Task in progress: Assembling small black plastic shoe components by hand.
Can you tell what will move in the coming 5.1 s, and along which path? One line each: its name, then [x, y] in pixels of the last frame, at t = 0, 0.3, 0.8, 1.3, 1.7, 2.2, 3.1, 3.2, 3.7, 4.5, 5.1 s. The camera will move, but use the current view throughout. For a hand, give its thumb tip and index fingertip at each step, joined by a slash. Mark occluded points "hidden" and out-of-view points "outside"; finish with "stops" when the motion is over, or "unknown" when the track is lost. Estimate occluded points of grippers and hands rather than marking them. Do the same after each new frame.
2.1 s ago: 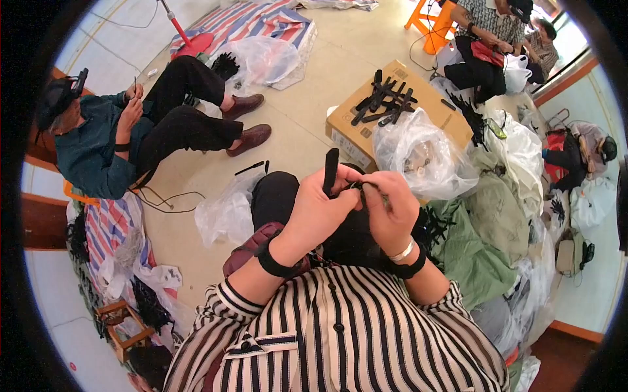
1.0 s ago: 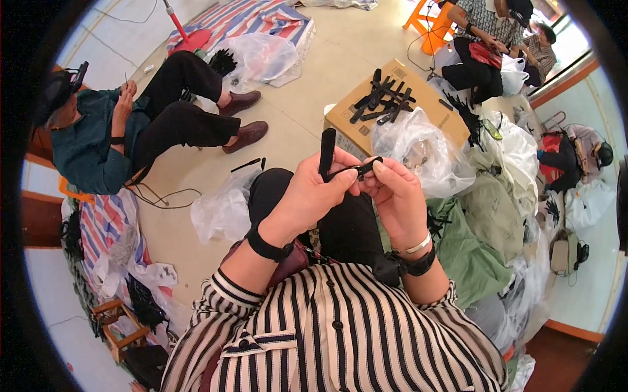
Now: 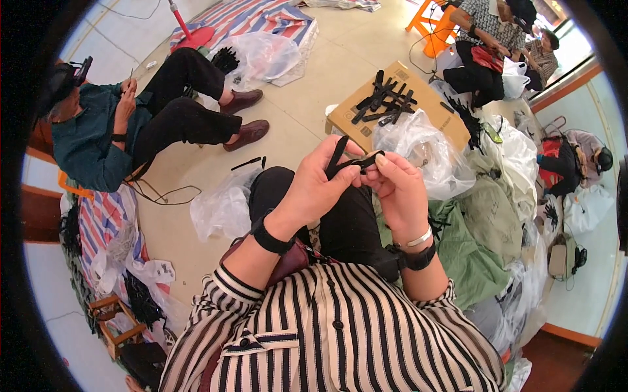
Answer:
black strap: [337, 156] [337, 151] [335, 144] [334, 144] [341, 148] [335, 146] [334, 146] [337, 147] [350, 156] [344, 166] [330, 162]

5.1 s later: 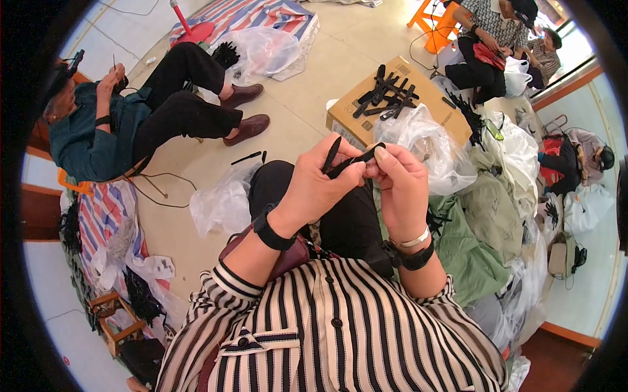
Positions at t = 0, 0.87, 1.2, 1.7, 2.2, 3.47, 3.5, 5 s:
black strap: [357, 159] [360, 154] [362, 154] [359, 161] [353, 166] [351, 183] [352, 183] [353, 193]
black strap: [331, 155] [339, 153] [335, 148] [344, 160] [327, 159] [334, 181] [334, 181] [332, 191]
small metal buckle: hidden hidden hidden hidden [366, 166] [359, 184] [359, 184] [362, 195]
left hand: [360, 167]/[356, 157] [356, 158]/[358, 152] [355, 158]/[356, 150] [350, 159]/[348, 153] [358, 174]/[365, 154] [361, 191]/[358, 180] [361, 192]/[358, 180] [356, 202]/[362, 190]
right hand: [385, 151]/[377, 147] [383, 148]/[375, 146] [382, 150]/[375, 145] [363, 169]/[363, 160] [392, 172]/[387, 159] [373, 187]/[371, 178] [373, 186]/[371, 176] [374, 196]/[365, 179]

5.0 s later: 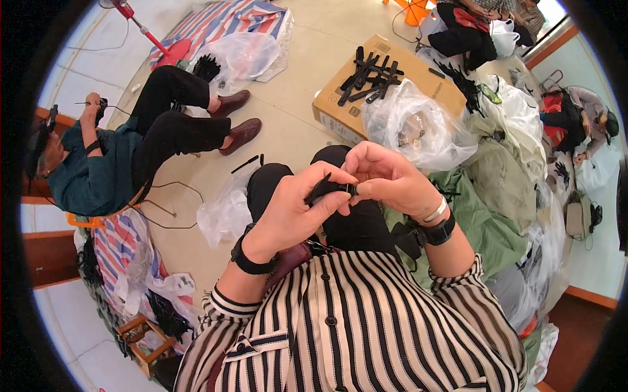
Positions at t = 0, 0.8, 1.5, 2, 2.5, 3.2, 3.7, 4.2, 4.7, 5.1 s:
black strap: [339, 187] [362, 211] hidden hidden hidden hidden hidden hidden hidden hidden
black strap: [318, 189] [345, 210] [356, 173] [350, 178] [357, 166] [344, 169] [341, 167] [346, 179] [329, 170] [334, 175]
small metal buckle: [349, 188] [371, 216] hidden hidden hidden hidden hidden hidden hidden hidden
small metal buckle: hidden hidden hidden hidden [416, 125] [383, 146] [362, 155] [353, 169] [339, 168] [343, 169]
left hand: [344, 196]/[349, 183] [367, 219]/[372, 208] [375, 178]/[377, 182] [346, 168]/[361, 188] [354, 177]/[357, 151] [341, 186]/[345, 150] [335, 181]/[343, 164] [339, 185]/[349, 178] [337, 172]/[346, 164] [345, 180]/[348, 178]
right hand: [360, 188]/[349, 171] [377, 217]/[370, 204] [454, 182]/[455, 177] [401, 139]/[399, 136] [424, 125]/[419, 118] [390, 143]/[376, 140] [369, 150]/[359, 146] [359, 164]/[353, 162] [347, 168]/[339, 161] [357, 165]/[350, 162]

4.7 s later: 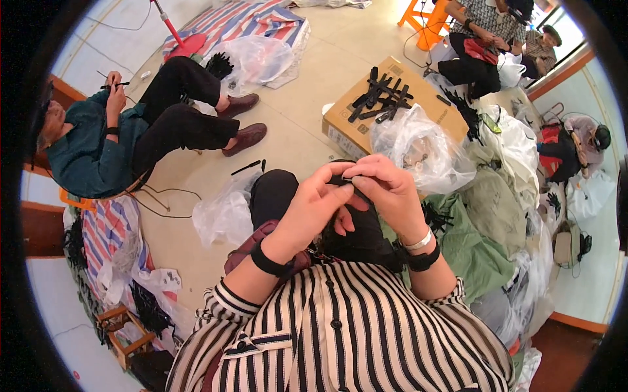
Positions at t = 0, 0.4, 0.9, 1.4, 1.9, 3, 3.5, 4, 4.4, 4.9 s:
black strap: [341, 181] [345, 187] [344, 173] [345, 170] [344, 172] [334, 180] [346, 167] [346, 169] [348, 168] [350, 164]
left hand: [349, 184]/[357, 178] [355, 193]/[358, 191] [346, 183]/[345, 165] [342, 176]/[345, 161] [351, 179]/[353, 164] [336, 182]/[345, 170] [342, 171]/[350, 162] [347, 170]/[352, 161] stops
right hand: [358, 181]/[352, 174] [368, 180]/[362, 176] [362, 166]/[360, 168] [359, 170]/[362, 166] [358, 175]/[357, 166] [358, 179]/[354, 171] [372, 158]/[363, 157] [376, 157]/[368, 157] stops

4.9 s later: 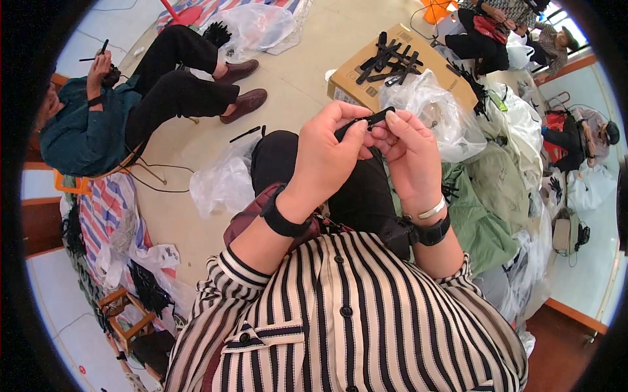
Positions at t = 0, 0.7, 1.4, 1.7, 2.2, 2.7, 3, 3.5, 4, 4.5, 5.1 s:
black strap: [366, 121] [365, 124] [350, 134] [354, 129] [364, 134] [357, 134] [373, 134] [376, 132] [374, 134] [377, 129] [376, 147]
small metal buckle: [370, 125] [373, 127] [370, 131] [369, 132] [367, 135] [369, 130] [380, 135] [380, 132] [381, 135] [380, 131] [379, 147]
left hand: [365, 122]/[367, 114] [369, 124]/[369, 119] [357, 130]/[365, 119] [358, 128]/[360, 122] [362, 135]/[364, 128] [365, 132]/[365, 125] [372, 137]/[375, 130] [377, 133]/[380, 127] [379, 133]/[387, 128] [378, 129]/[382, 126] [373, 147]/[376, 145]
right hand: [397, 114]/[389, 113] [389, 126]/[390, 122] [372, 147]/[368, 136] [375, 140]/[375, 124] [389, 125]/[381, 121] [382, 132]/[379, 127] [408, 126]/[397, 121] [410, 124]/[399, 121] [411, 124]/[400, 126] [408, 122]/[398, 121] [389, 145]/[386, 144]

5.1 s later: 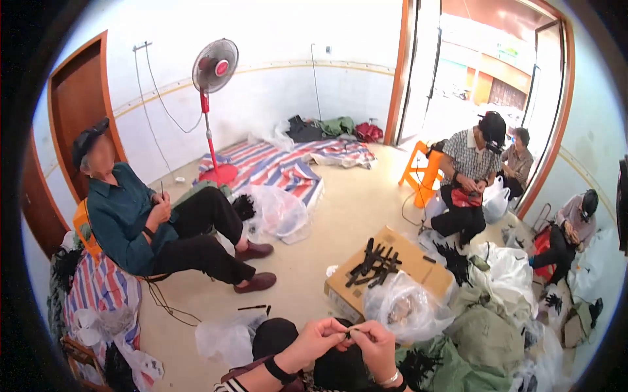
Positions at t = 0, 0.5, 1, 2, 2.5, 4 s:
black strap: [346, 334] [339, 321] [341, 329] [322, 339] [328, 343] [339, 363]
small metal buckle: [348, 334] hidden hidden hidden hidden [346, 367]
left hand: [345, 334]/[348, 332] [339, 321]/[340, 314] [345, 333]/[350, 317] [329, 343]/[330, 337] [337, 351]/[338, 340] [350, 373]/[353, 363]
right hand: [354, 333]/[353, 332] [348, 321]/[346, 318] [351, 330]/[348, 322] [337, 336]/[330, 336] [345, 341]/[345, 336] [351, 370]/[348, 372]

